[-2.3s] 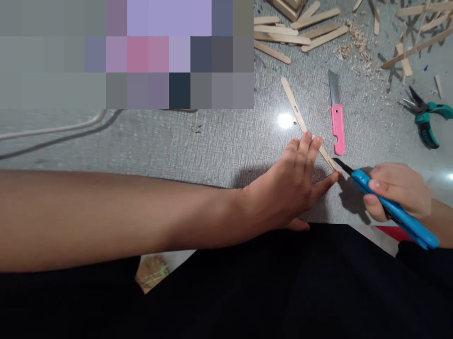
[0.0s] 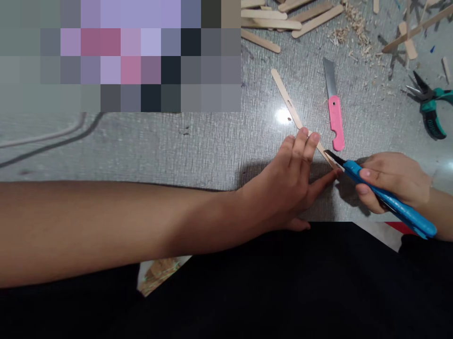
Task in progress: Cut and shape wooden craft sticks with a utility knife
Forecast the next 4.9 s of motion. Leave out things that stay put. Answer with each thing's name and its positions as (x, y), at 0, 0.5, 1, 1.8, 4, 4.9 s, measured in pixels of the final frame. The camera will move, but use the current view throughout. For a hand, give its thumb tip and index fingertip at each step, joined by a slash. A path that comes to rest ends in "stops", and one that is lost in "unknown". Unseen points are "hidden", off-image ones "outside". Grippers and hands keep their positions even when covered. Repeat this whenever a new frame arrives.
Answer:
right hand: (352, 188)/(351, 189) (351, 187)/(350, 188) (348, 185)/(350, 185) (355, 179)/(355, 175) (352, 182)/(358, 191) unknown

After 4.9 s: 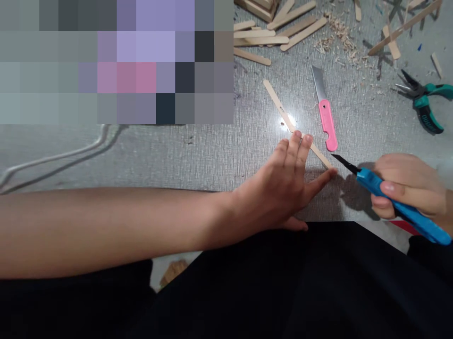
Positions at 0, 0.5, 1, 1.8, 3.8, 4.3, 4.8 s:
blue utility knife: (379, 194) (379, 195) (381, 192) (374, 196) hidden (369, 203) (365, 206)
wooden craft stick: (316, 152) (313, 152) (310, 164) (311, 163) stops
left hand: (302, 226)/(338, 166) (297, 221)/(329, 167) (313, 204)/(312, 180) (324, 208)/(306, 174) (316, 197)/(312, 175) (319, 200)/(315, 173) (313, 194)/(314, 173)

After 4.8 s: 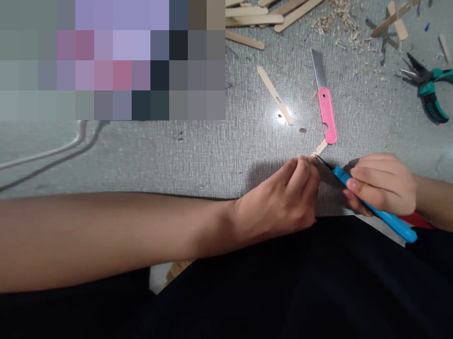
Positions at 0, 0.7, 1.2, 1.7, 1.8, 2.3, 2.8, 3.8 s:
blue utility knife: (368, 200) (368, 195) (393, 182) (429, 162) (436, 162) outside (438, 189) (417, 185)
wooden craft stick: (314, 155) (312, 156) (325, 169) (326, 164) (326, 161) (329, 156) stops
left hand: (315, 189)/(315, 168) (335, 214)/(313, 170) (316, 182)/(309, 188) (314, 164)/(313, 168) (312, 164)/(315, 165) (312, 211)/(344, 173) stops

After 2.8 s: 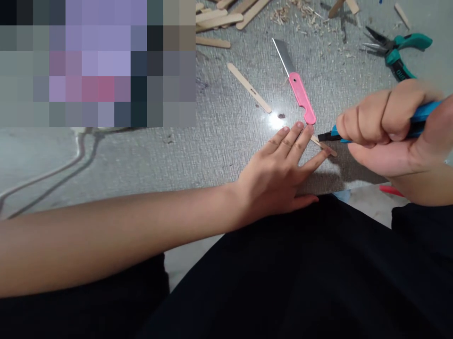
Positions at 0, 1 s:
blue utility knife: (393, 124) (380, 130)

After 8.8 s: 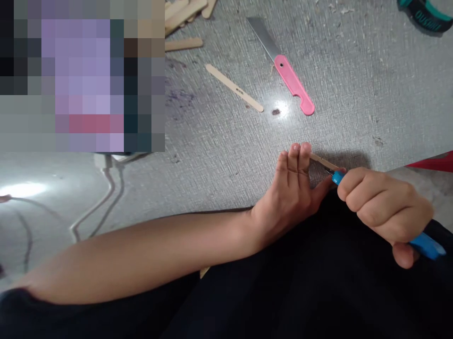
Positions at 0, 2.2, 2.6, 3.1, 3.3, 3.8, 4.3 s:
blue utility knife: (382, 213) (383, 196) (389, 179) (435, 211) (409, 199) (378, 216) (374, 214)
left hand: (327, 184)/(337, 154) (329, 189)/(321, 162) (320, 178)/(341, 154) (316, 172)/(350, 156) (313, 171)/(354, 157) (314, 179)/(331, 153) (323, 181)/(342, 154)
right hand: (440, 299)/(390, 233) (399, 227)/(407, 234) unknown

